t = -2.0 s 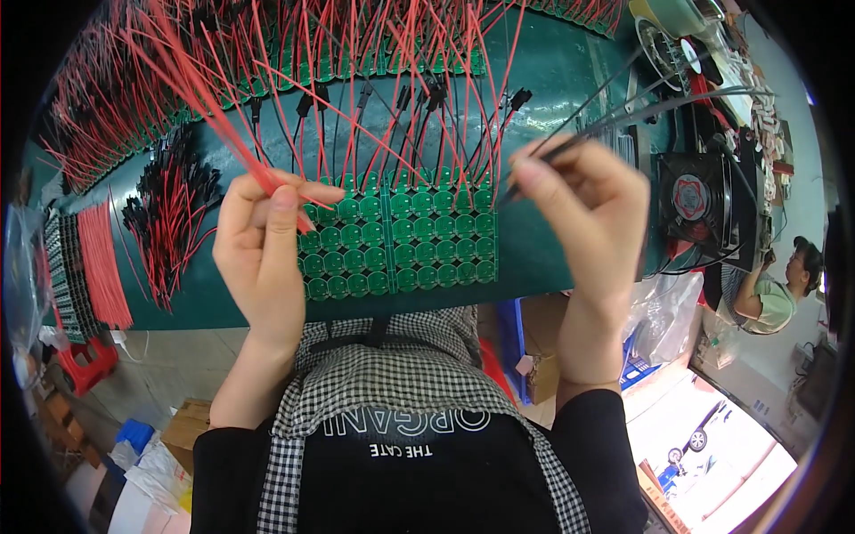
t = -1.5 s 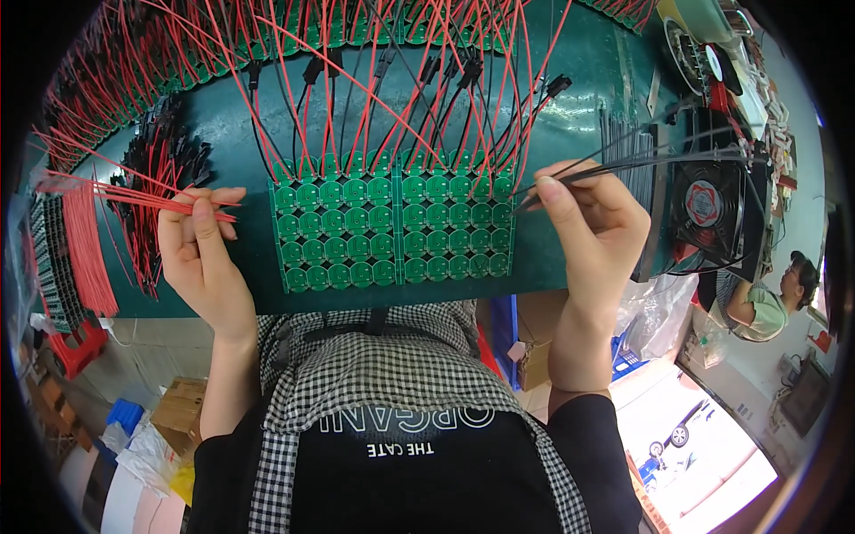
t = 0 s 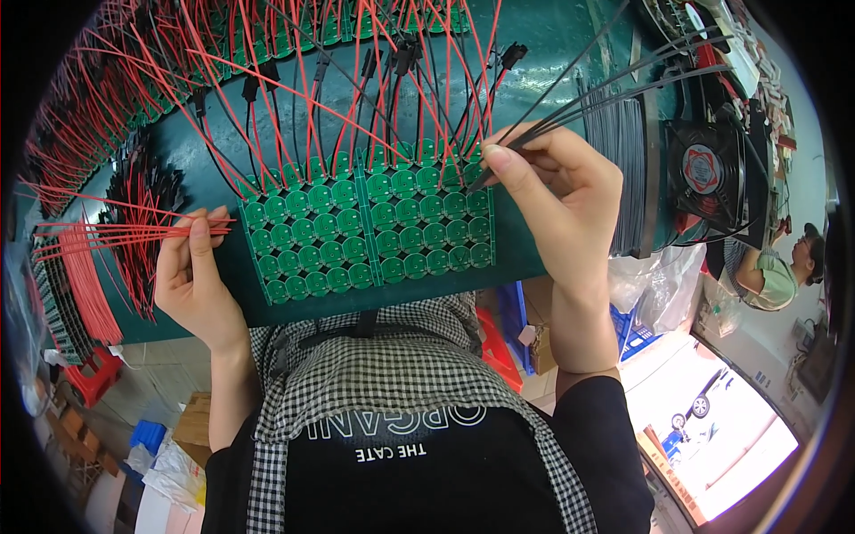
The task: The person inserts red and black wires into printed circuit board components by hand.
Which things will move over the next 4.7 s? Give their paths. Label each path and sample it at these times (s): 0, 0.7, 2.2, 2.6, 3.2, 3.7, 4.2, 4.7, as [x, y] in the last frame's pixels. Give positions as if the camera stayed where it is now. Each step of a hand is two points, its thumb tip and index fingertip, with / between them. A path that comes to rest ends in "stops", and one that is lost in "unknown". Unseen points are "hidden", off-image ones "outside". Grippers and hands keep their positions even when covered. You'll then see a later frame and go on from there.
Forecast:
bunch of red wires: [134, 232] [132, 230] [150, 253] [336, 105] [336, 103] [402, 83] [409, 72] [377, 72]
bunch of black wires: [594, 100] [593, 96] [595, 170] [570, 171] [562, 168] [508, 105] [523, 123] [493, 152]
left hand: [196, 224]/[198, 208] [195, 222]/[198, 208] [231, 233]/[238, 220] [392, 198]/[385, 184] [390, 195]/[382, 182] [403, 187]/[393, 148] [391, 177]/[393, 151] [392, 177]/[398, 159]
right hand: [492, 155]/[494, 151] [485, 152]/[492, 154] [464, 193]/[471, 186] [451, 192]/[453, 187] [445, 187]/[445, 176] [436, 182]/[442, 166] [430, 192]/[436, 180] [434, 179]/[447, 175]

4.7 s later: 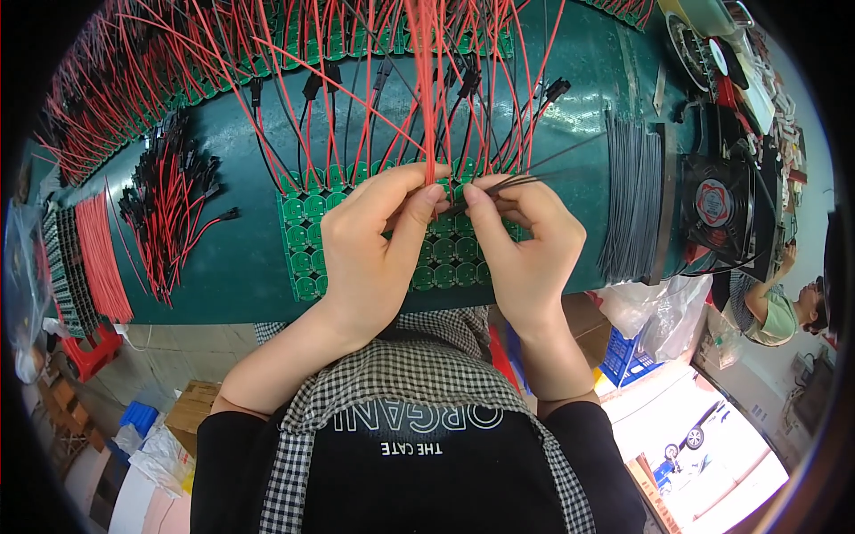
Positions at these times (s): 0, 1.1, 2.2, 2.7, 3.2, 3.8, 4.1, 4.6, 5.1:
bunch of red wires: [427, 87] [359, 125] [454, 90] [291, 144] [284, 158] [300, 175] [388, 105] [255, 157] [253, 174]
bunch of black wires: [528, 175] [571, 222] [527, 159] [541, 211] [542, 227] [537, 232] [505, 121] [499, 169] [476, 185]
left hand: [432, 189]/[439, 172] [411, 205]/[401, 200] [414, 201]/[411, 183] [383, 207]/[375, 197] [380, 212]/[371, 201] [385, 215]/[375, 204] [389, 203]/[380, 188] [358, 215]/[351, 206] [360, 217]/[351, 206]
right hand: [471, 195]/[484, 193] [460, 206]/[465, 194] [457, 196]/[465, 181] [446, 212]/[447, 199] [438, 208]/[435, 195] [426, 209]/[429, 195] [419, 200]/[425, 177] [406, 212]/[417, 213] [402, 210]/[414, 214]

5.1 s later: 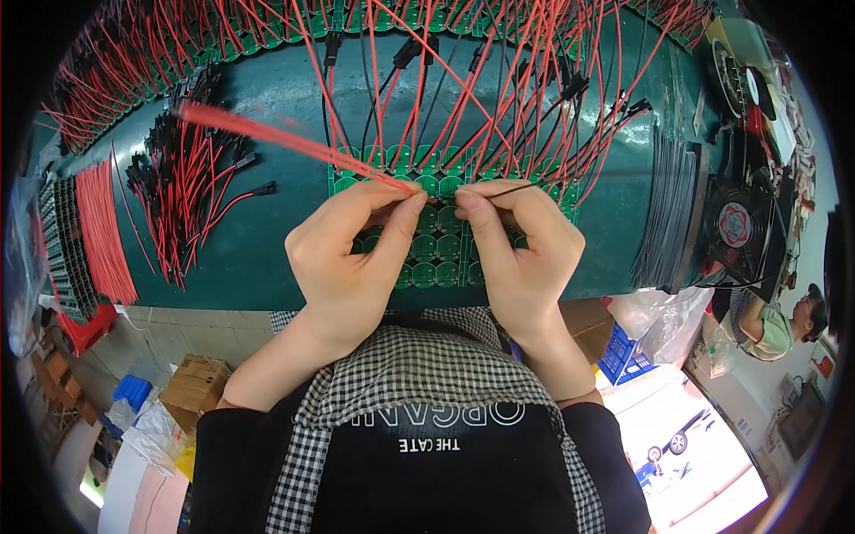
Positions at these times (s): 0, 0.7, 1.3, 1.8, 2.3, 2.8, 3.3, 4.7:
bunch of red wires: [297, 143] [447, 77] [423, 80] [262, 162] [259, 143] [267, 132] [267, 127] hidden
few black wires: hidden hidden hidden hidden hidden hidden [672, 219] [583, 176]
left hand: [416, 201]/[407, 188] [413, 190]/[409, 149] [409, 193]/[402, 153] [392, 194]/[387, 183] [381, 196]/[376, 185] [380, 194]/[376, 180] [378, 190]/[373, 180] unknown
right hand: [462, 198]/[475, 204] [626, 204]/[640, 196] [671, 223]/[670, 230] [656, 216]/[659, 214] [688, 225]/[684, 226] [663, 231]/[664, 234] [676, 232]/[674, 232] [464, 191]/[472, 181]

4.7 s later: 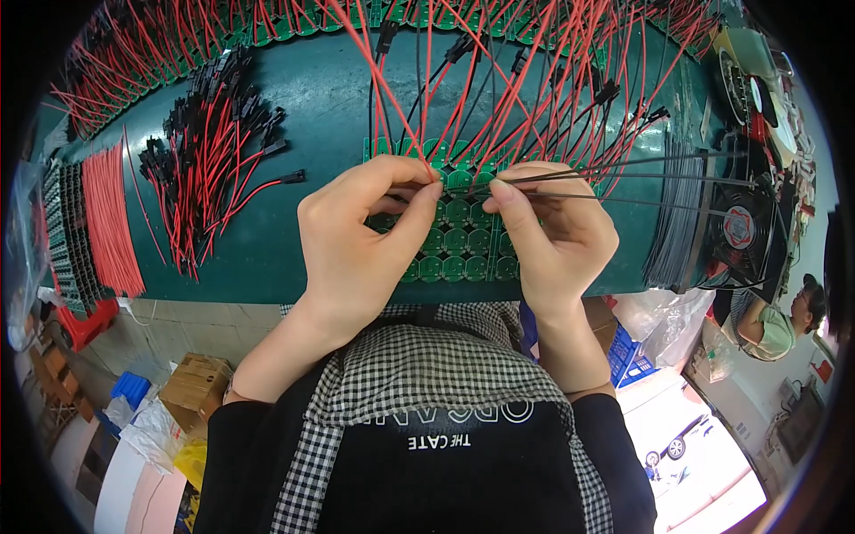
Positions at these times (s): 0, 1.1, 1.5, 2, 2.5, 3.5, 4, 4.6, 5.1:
bunch of red wires: hidden hidden [378, 83] [445, 84] hidden hidden hidden hidden hidden
few black wires: [608, 178] [608, 176] [603, 174] [597, 161] [620, 195] [598, 167] [590, 160] [586, 150] [580, 143]
few red wires: hidden hidden hidden hidden hidden [108, 206] [116, 219] [92, 286] [203, 174]
right hand: [495, 188]/[503, 179] [492, 190]/[500, 180] [488, 190]/[495, 182] [468, 185]/[476, 167] [505, 216]/[511, 212] [467, 205]/[477, 203] [468, 190]/[478, 187] [471, 180]/[481, 180] [468, 181]/[480, 182]

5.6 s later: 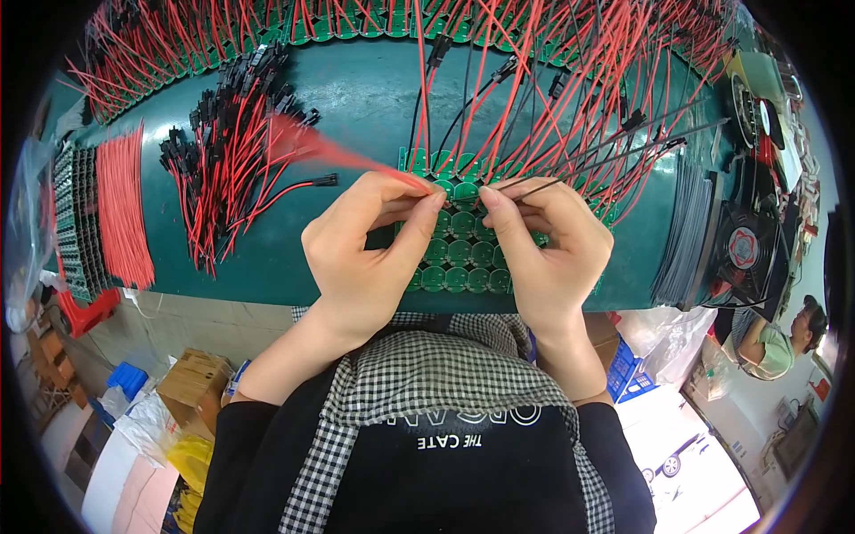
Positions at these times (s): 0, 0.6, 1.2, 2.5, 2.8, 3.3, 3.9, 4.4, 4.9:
few black wires: [601, 151] [589, 146] [551, 144] [564, 181] [505, 117] hidden hidden hidden hidden
few red wires: [350, 160] [327, 152] [459, 86] [436, 81] [429, 79] hidden hidden hidden hidden
red-black cable with plug: [281, 194] [281, 194] [281, 194] [281, 194] [281, 194] [287, 190] [470, 238] [491, 248] [501, 194]
left hand: [434, 201]/[425, 185] [430, 203]/[422, 187] [437, 194]/[438, 166] [414, 202]/[409, 187] [416, 194]/[419, 169] [314, 189]/[304, 173] [403, 248]/[405, 239] [417, 263]/[417, 254] [310, 165]/[300, 136]
right hand: [487, 194]/[505, 199] [478, 195]/[494, 192] [491, 197]/[500, 183] [448, 197]/[459, 195] [442, 183]/[454, 151] [512, 157]/[513, 120] [522, 232]/[521, 216] [439, 262]/[442, 249] [453, 199]/[463, 200]

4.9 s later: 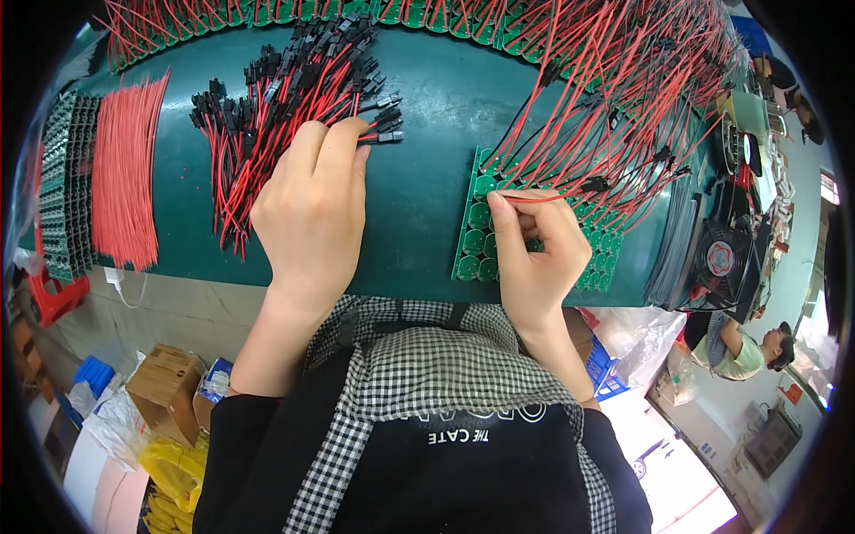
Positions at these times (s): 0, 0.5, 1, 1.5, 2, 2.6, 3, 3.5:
red-black cable with plug: [545, 199] [542, 197] [538, 191] [508, 199] [500, 170] [501, 153] stops
red-black cable with plug: hidden hidden hidden [359, 139] [360, 137] [331, 138] [510, 242] [546, 245]
left hand: [357, 148]/[355, 116] [361, 153]/[351, 118] [356, 147]/[345, 113] [357, 150]/[353, 124] [357, 147]/[356, 123] [327, 144]/[320, 141] [470, 255]/[468, 246] [472, 265]/[470, 259]
right hand: [494, 199]/[504, 200] [496, 197]/[507, 203] [492, 195]/[502, 199] [492, 210]/[507, 182] [497, 174]/[518, 176] [521, 185]/[539, 203] [509, 241]/[515, 225] [491, 262]/[497, 255]

